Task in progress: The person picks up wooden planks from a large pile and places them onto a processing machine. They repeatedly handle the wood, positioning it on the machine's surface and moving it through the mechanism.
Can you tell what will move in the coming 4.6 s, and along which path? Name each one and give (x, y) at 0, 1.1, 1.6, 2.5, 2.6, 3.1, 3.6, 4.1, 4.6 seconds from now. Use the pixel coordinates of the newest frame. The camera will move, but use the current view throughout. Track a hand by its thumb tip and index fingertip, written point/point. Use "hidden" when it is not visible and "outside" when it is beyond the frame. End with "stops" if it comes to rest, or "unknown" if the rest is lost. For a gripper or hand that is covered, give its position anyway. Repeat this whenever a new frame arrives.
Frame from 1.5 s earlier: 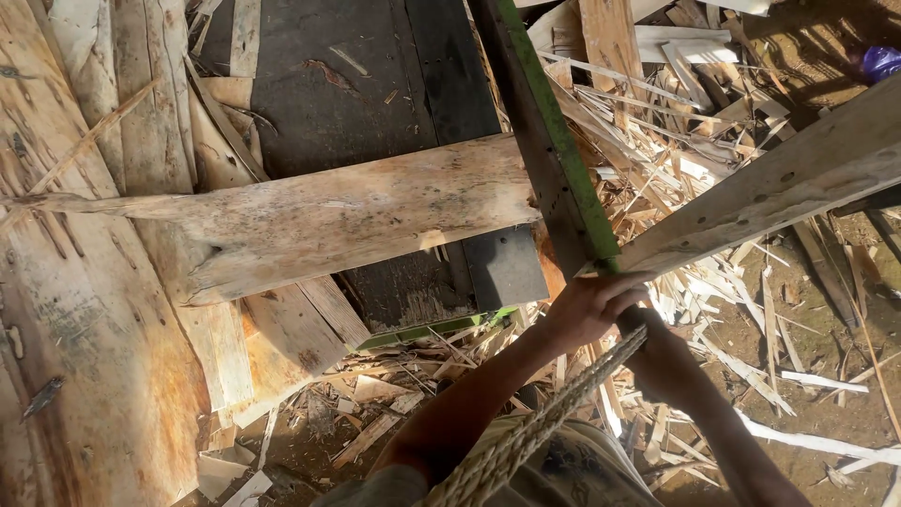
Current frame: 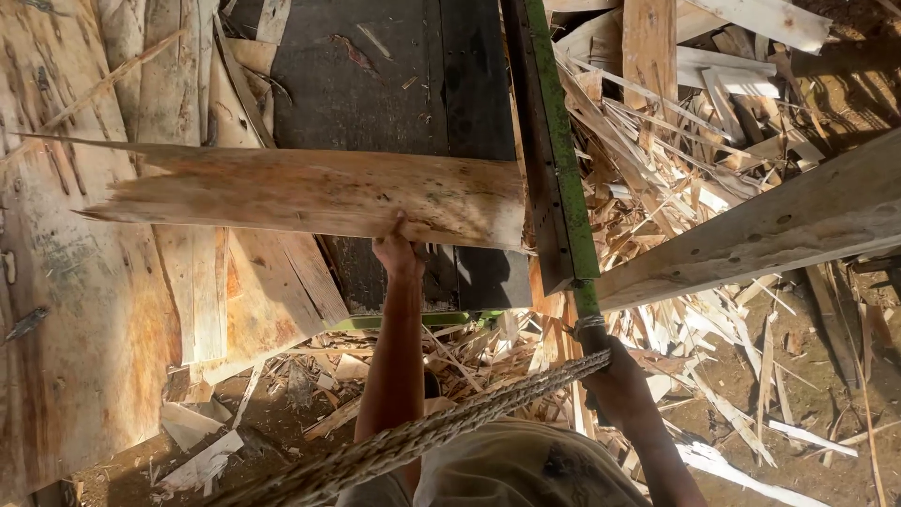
short pale veneer sheet: (324, 194) (373, 229) (365, 222) (370, 229) (356, 213) (374, 191) (384, 192) stops
green cutter blade lever: (552, 155) (557, 158) (553, 145) (557, 162) (557, 165) (550, 174) (553, 170) (604, 133) (545, 161)
braided rope: (436, 427) (454, 433) (517, 428) (528, 430) (532, 434) (517, 434) (500, 424) (618, 425) (488, 430)
left hand: (399, 211)/(397, 213) (296, 239)/(277, 230) (358, 317)/(379, 310) (308, 276)/(309, 267) (302, 251)/(300, 243) (320, 229)/(323, 232) (332, 250)/(321, 261) (779, 311)/(800, 312) (547, 300)/(561, 305)
right hand: (577, 366)/(587, 348) (581, 359)/(590, 346) (579, 354)/(595, 348) (586, 361)/(594, 344) (581, 367)/(595, 345) (582, 362)/(594, 342) (586, 350)/(591, 343) (657, 345)/(671, 330) (578, 371)/(582, 328)

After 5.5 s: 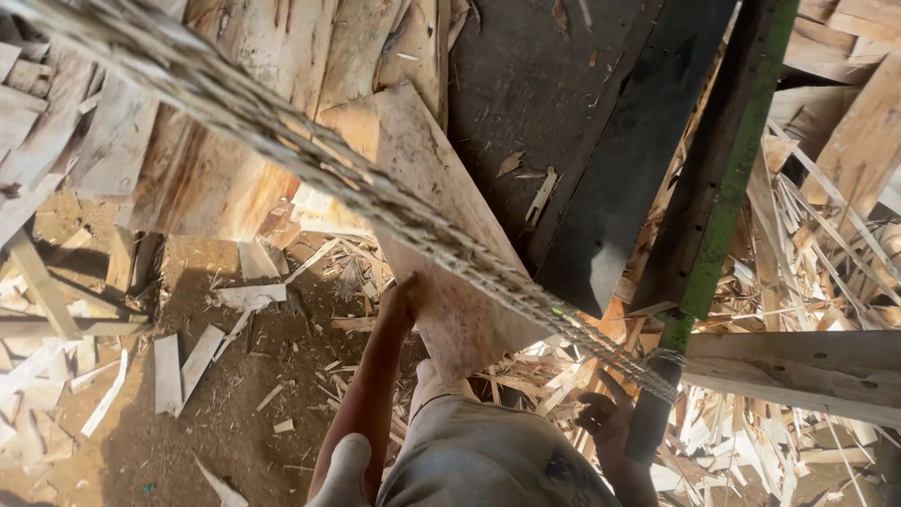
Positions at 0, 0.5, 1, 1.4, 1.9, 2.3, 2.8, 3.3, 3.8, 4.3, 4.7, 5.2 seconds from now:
short pale veneer sheet: (429, 225) (427, 250) (537, 186) (643, 212) (673, 168) (679, 163) (683, 149) (686, 152) (673, 210) (645, 257) (617, 280) (560, 301)
green cutter blade lever: (725, 169) (725, 169) (725, 169) (725, 169) (749, 217) (754, 216) (708, 213) (733, 212) (745, 220) (737, 242) (746, 252) (737, 258)
braided rope: (380, 204) (380, 204) (380, 204) (380, 204) (510, 425) (542, 435) (521, 422) (567, 431) (542, 408) (476, 370) (468, 358) (442, 328)
left hand: (405, 270)/(413, 270) (417, 287)/(410, 278) (450, 259)/(456, 253) (530, 291)/(531, 271) (571, 243)/(569, 234) (571, 240)/(574, 234) (572, 238)/(571, 234) (573, 245)/(573, 248) (551, 301)/(551, 292) (512, 348)/(514, 334) (479, 355)/(484, 353) (424, 368)/(433, 360)
right hand: (612, 403)/(601, 372) (529, 355)/(528, 343) (564, 376)/(557, 371) (668, 415)/(661, 386) (644, 413)/(684, 392) (646, 406)/(687, 384) (605, 400)/(625, 392) (633, 408)/(654, 409) (656, 407)/(662, 416) (641, 417)/(665, 410) (643, 411)/(663, 411) (640, 415)/(656, 409)

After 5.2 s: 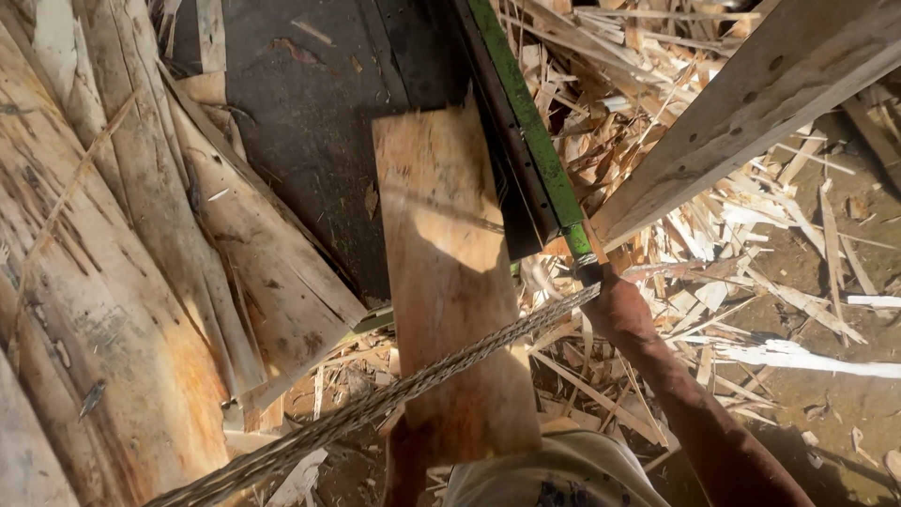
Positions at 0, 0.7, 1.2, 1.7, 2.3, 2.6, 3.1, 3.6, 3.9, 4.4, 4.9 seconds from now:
short pale veneer sheet: (453, 282) (257, 462) outside outside outside stops
long dark-streaked veneer sheet: (92, 303) (92, 303) (92, 303) (92, 303) (92, 303) (92, 303) (92, 303) (91, 328) (91, 331) (113, 307) (122, 300)
green cutter blade lever: (524, 127) (510, 71) stops
braided rope: (401, 392) (413, 163) stops
left hand: (430, 425)/(432, 410) (358, 498)/(363, 466) outside/(275, 500) outside outside outside outside (152, 495)/(109, 493) (150, 501)/(105, 491) (106, 500)/(70, 493) (170, 478)/(144, 458)
right hand: (589, 292)/(596, 275) (603, 292)/(560, 279) (384, 419)/(381, 389) outside (193, 477)/(192, 457) (223, 440)/(227, 419) (231, 412)/(245, 370) (215, 396)/(228, 350) (191, 382)/(213, 340) (232, 349)/(241, 338) (201, 365)/(219, 349)

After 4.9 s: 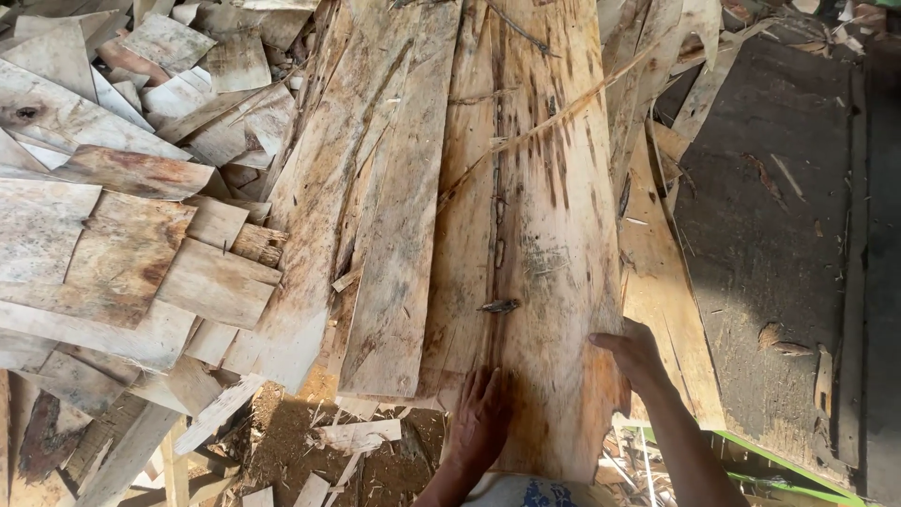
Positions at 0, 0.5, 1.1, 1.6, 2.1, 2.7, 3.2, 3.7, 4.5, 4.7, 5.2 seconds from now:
long dark-streaked veneer sheet: (549, 232) (760, 285) (895, 349) (865, 383) outside outside outside outside outside outside outside
green cutter blade lever: hidden outside outside outside outside outside outside outside outside outside (899, 323)
left hand: (513, 404)/(497, 367) (675, 394)/(643, 351) (718, 373)/(751, 386) (701, 466)/(703, 451) (731, 493)/(723, 467) outside outside outside (857, 448)/(844, 436) (841, 436)/(831, 420) (862, 433)/(847, 416)
right hand: (592, 336)/(594, 330) (748, 414)/(752, 405) (736, 384)/(750, 380) outside outside outside outside outside outside outside outside

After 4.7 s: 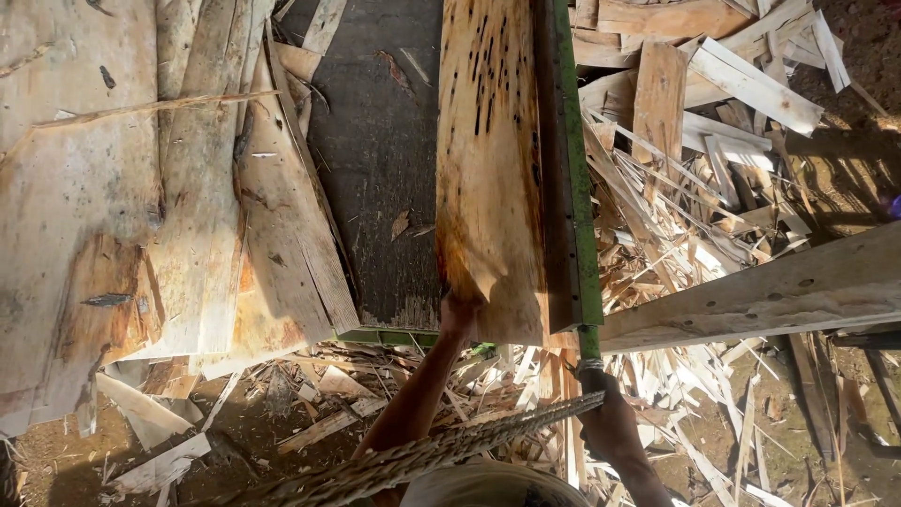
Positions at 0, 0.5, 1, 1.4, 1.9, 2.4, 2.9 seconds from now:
long dark-streaked veneer sheet: (490, 148) (488, 141) (492, 143) (476, 167) (456, 155) (515, 219) (496, 220)
green cutter blade lever: (570, 176) (561, 184) (584, 192) (582, 191) (600, 185) (594, 190) (585, 188)
braided rope: (436, 448) (457, 451) (451, 456) (377, 458) (298, 420) (300, 413) (304, 426)
left hand: (483, 301)/(479, 289) (485, 294)/(477, 282) (478, 280)/(477, 273) (453, 311)/(449, 291) (415, 299)/(399, 269) (505, 376)/(510, 332) (452, 367)/(444, 336)
right hand: (580, 386)/(587, 384) (564, 382)/(567, 379) (594, 396)/(597, 384) (594, 407)/(604, 384) (605, 416)/(611, 397) (596, 408)/(599, 397) (602, 403)/(603, 395)

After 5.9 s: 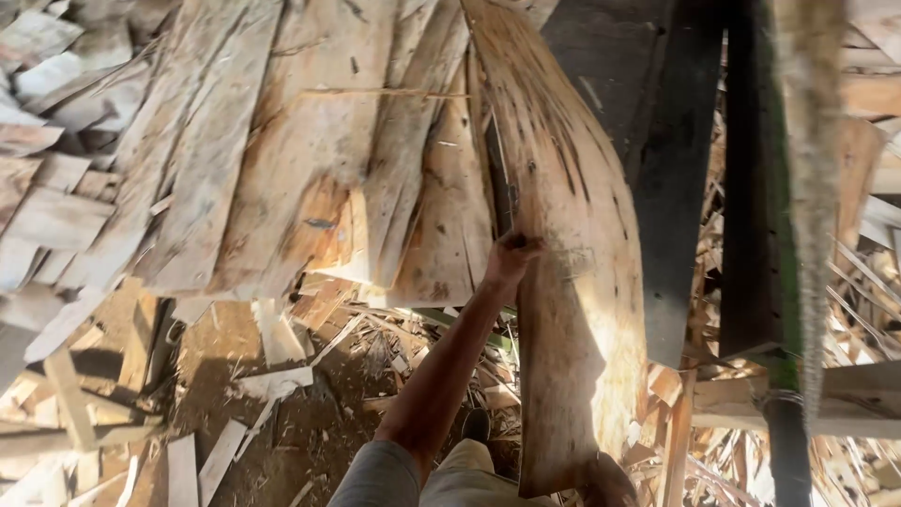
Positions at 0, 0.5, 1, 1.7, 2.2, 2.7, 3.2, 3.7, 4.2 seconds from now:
long dark-streaked veneer sheet: (570, 232) (255, 198) outside outside outside stops
mottled veneer sheet with bark streak: (162, 141) (162, 141) (162, 141) (162, 141) (162, 141) (162, 141) (162, 141) (118, 145) (119, 128)
left hand: (544, 246)/(542, 239) (371, 231)/(375, 231) (92, 228)/(99, 229) (5, 241)/outside outside/(31, 323) (29, 312)/(52, 322) outside (23, 291)/(7, 310) (7, 271)/(12, 273)

